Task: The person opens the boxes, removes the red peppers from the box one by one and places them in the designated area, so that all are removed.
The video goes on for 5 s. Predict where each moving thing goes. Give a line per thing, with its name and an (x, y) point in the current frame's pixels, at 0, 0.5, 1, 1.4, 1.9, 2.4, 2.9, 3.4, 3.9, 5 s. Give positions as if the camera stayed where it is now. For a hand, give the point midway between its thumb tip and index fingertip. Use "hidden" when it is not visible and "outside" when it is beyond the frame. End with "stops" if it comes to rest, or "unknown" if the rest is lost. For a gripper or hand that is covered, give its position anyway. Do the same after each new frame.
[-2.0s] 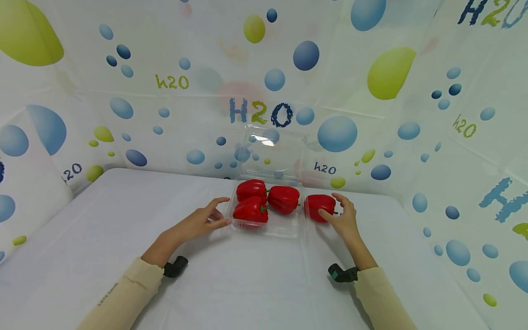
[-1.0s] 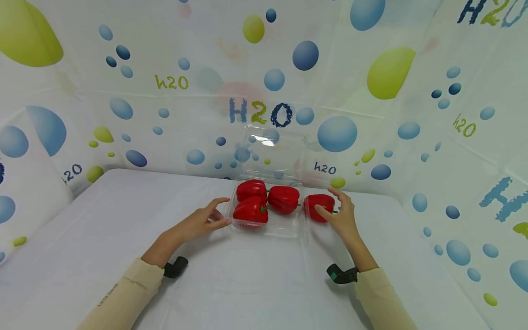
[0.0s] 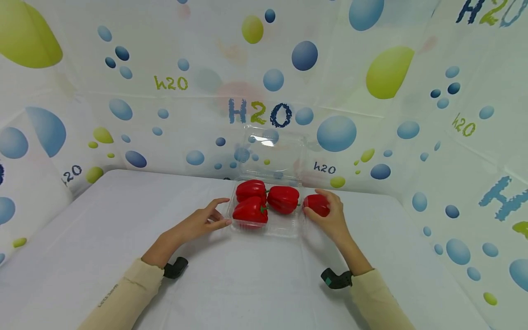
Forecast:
right hand: (305, 200) (297, 204) (293, 205) (290, 206) (286, 207) (282, 209) (278, 211) (271, 212) (264, 212) (256, 209)

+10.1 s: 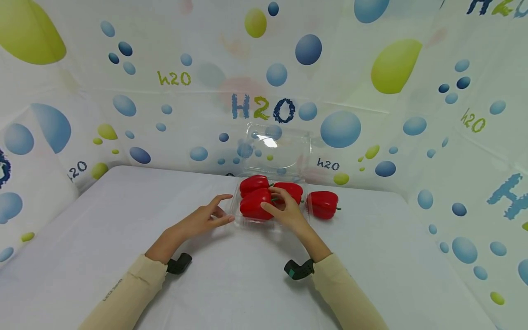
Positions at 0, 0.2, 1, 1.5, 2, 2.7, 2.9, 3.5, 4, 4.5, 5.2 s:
red bell pepper: (257, 204) (258, 204) (258, 204) (258, 204) (259, 203) (261, 202) (262, 202) (265, 203) (273, 205) (282, 206) (291, 209)
right hand: (260, 198) (260, 197) (261, 195) (261, 196) (263, 196) (265, 195) (266, 195) (270, 196) (278, 198) (288, 199) (298, 202)

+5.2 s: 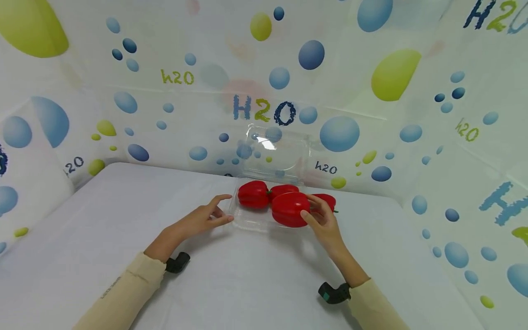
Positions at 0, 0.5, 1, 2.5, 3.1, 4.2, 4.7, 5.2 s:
red bell pepper: (291, 210) (298, 210) (304, 211) (325, 212) (329, 216) (332, 223) stops
right hand: (298, 204) (303, 205) (311, 205) (333, 208) (337, 210) (338, 216) stops

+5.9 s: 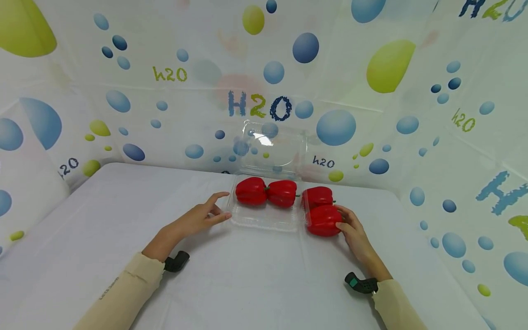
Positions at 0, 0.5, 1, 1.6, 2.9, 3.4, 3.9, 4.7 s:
right hand: (329, 214) (329, 214) (330, 213) (331, 211) (339, 207) (339, 205) (343, 203) (331, 206)

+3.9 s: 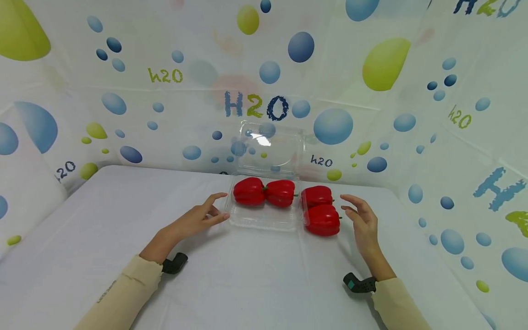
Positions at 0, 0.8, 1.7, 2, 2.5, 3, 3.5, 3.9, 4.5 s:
right hand: (340, 202) (328, 205) (314, 214) (311, 215) (305, 218) (302, 213) (299, 210) (294, 205) (287, 200)

